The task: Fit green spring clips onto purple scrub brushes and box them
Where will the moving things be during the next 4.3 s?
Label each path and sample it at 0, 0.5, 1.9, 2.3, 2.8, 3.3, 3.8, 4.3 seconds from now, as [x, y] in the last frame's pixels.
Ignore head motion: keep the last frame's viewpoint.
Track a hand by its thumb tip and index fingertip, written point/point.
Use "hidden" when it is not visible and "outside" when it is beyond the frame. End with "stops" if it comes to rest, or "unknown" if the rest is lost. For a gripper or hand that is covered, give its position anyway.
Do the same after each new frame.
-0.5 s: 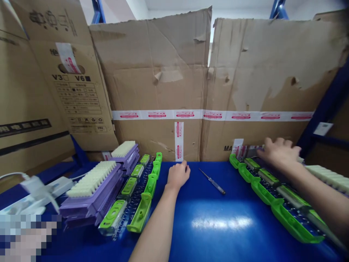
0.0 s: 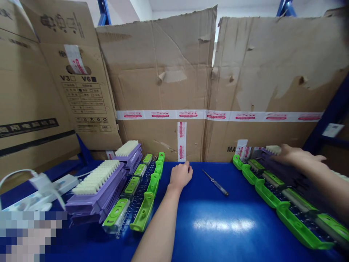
purple scrub brush with white bristles: [273, 152] [272, 149] [195, 173] [191, 167] [192, 172] [194, 169] stops
left hand: [189, 167]/[188, 168] [190, 167]/[188, 169] [181, 161]/[180, 162] [201, 184]/[202, 172] [199, 188]/[196, 178] [191, 180]/[191, 171] [191, 183]/[190, 170] [185, 183]/[189, 168]

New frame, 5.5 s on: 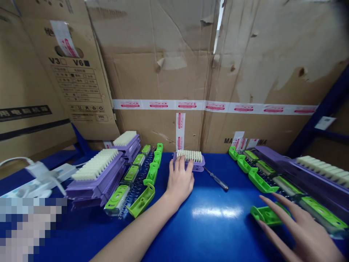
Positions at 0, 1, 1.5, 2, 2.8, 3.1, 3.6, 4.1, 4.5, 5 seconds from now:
purple scrub brush with white bristles: [190, 159] [193, 159] [195, 155] [198, 157] [199, 169] [199, 171] [191, 157] [193, 158] [201, 165] [199, 163]
green curved brush cover: [269, 215] [212, 160] [214, 156] [212, 162] [212, 161] [210, 162] [196, 148] [196, 147] [209, 157] [207, 155]
left hand: [190, 173]/[192, 161] [198, 166]/[190, 152] [201, 166]/[189, 149] [200, 167]/[191, 150] [203, 174]/[204, 159] [203, 174]/[205, 160] [204, 161]/[185, 145] [205, 168]/[184, 147] [197, 168]/[192, 150] [197, 169]/[192, 150]
right hand: [264, 227]/[261, 198] [207, 159]/[209, 164] [210, 157]/[212, 154] [213, 155]/[209, 153] [212, 162]/[210, 158] [209, 163]/[209, 154] [204, 170]/[211, 150] [203, 170]/[212, 149] [199, 175]/[207, 157] [199, 173]/[206, 154]

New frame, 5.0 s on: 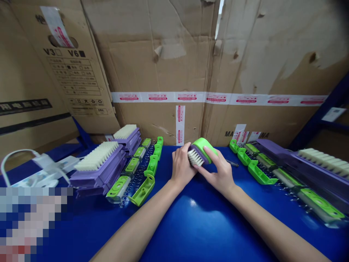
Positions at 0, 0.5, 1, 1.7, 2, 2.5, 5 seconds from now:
purple scrub brush with white bristles: [197, 156] [196, 156] [202, 151] [196, 151] [194, 152] [194, 152] [190, 150]
green curved brush cover: [205, 148] [203, 148] [213, 139] hidden hidden hidden hidden
small green plastic insert with holes: [322, 203] [322, 203] [322, 203] [322, 203] [322, 203] [322, 203] [228, 184]
clear plastic container: [320, 210] [320, 210] [320, 210] [320, 210] [320, 210] [320, 210] [227, 189]
left hand: [196, 161]/[190, 143] [197, 161]/[190, 143] [200, 162]/[189, 143] [196, 161]/[187, 147] [198, 165]/[189, 149] [202, 171]/[197, 152] [202, 163]/[193, 150]
right hand: [198, 165]/[204, 147] [197, 165]/[201, 147] [208, 155]/[215, 139] [199, 160]/[206, 145] [201, 161]/[203, 145] [205, 161]/[202, 146] [223, 222]/[214, 202]

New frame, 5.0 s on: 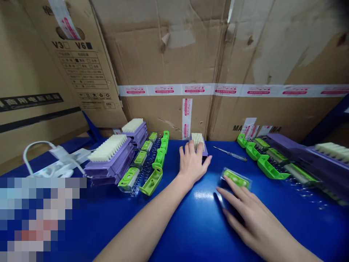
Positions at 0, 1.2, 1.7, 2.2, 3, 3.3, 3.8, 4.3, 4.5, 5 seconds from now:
small green plastic insert with holes: [236, 178] [221, 161] [221, 161] [221, 161] [220, 160] stops
clear plastic container: [236, 183] [221, 166] [221, 166] [221, 166] [218, 164] stops
metal coil spring: hidden [319, 215] [308, 192] [292, 160] [215, 150] [217, 145] stops
left hand: [210, 157]/[201, 144] [210, 157]/[204, 145] [210, 157]/[204, 145] [210, 157]/[204, 144] [203, 153]/[197, 148] [200, 150]/[194, 145] [202, 150]/[197, 146] [206, 152]/[201, 147] stops

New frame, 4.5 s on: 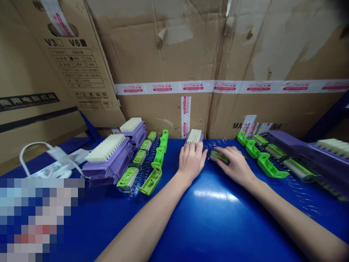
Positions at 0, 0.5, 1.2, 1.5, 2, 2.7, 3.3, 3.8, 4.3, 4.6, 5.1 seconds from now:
small green plastic insert with holes: [220, 156] [221, 156] [221, 154] [221, 153] [215, 154] [218, 157] [213, 162] [210, 162] [213, 164] [210, 162] [200, 152]
clear plastic container: [218, 160] [218, 159] [219, 158] [219, 157] [215, 158] [215, 158] [216, 151] [215, 150] stops
metal coil spring: [215, 143] [215, 143] [215, 143] [215, 143] [215, 143] [215, 143] [215, 143] [214, 150] [228, 143] [222, 140] [216, 139]
left hand: [205, 151]/[201, 145] [205, 151]/[200, 145] [206, 151]/[201, 145] [206, 151]/[201, 145] [206, 152]/[202, 145] [206, 152]/[201, 144] [205, 151]/[199, 151] [211, 158]/[207, 146] [210, 165]/[207, 162] [207, 165]/[205, 161] [201, 153]/[202, 152]
right hand: [216, 157]/[214, 150] [218, 156]/[215, 151] [219, 157]/[225, 148] [219, 155]/[224, 147] [220, 158]/[220, 158] [217, 159]/[213, 160] [213, 162]/[209, 151] [220, 153]/[218, 150] [216, 153]/[211, 148] [212, 151]/[210, 148] [204, 147]/[201, 147]

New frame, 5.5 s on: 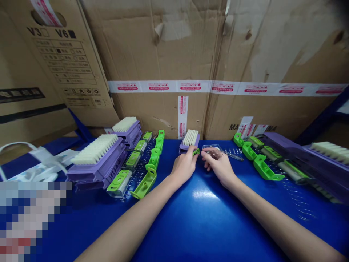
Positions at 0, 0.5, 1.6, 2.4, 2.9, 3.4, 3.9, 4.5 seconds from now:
small green plastic insert with holes: [195, 152] [197, 155] [199, 159] [197, 157] [198, 158] stops
metal coil spring: [225, 153] [224, 158] [225, 155] [227, 160] [226, 159] [226, 157] [225, 156] [225, 159]
left hand: [196, 156]/[197, 150] [195, 155]/[198, 152] [198, 157]/[202, 155] [198, 158]/[200, 151] [199, 158]/[199, 151] [202, 162]/[201, 150] [204, 167]/[202, 150] [200, 161]/[203, 149]
right hand: [200, 152]/[201, 151] [199, 159]/[200, 153] [203, 155]/[204, 158] [202, 158]/[204, 154] [203, 158]/[204, 154] [202, 157]/[205, 155] [204, 155]/[205, 155] [201, 159]/[201, 157]

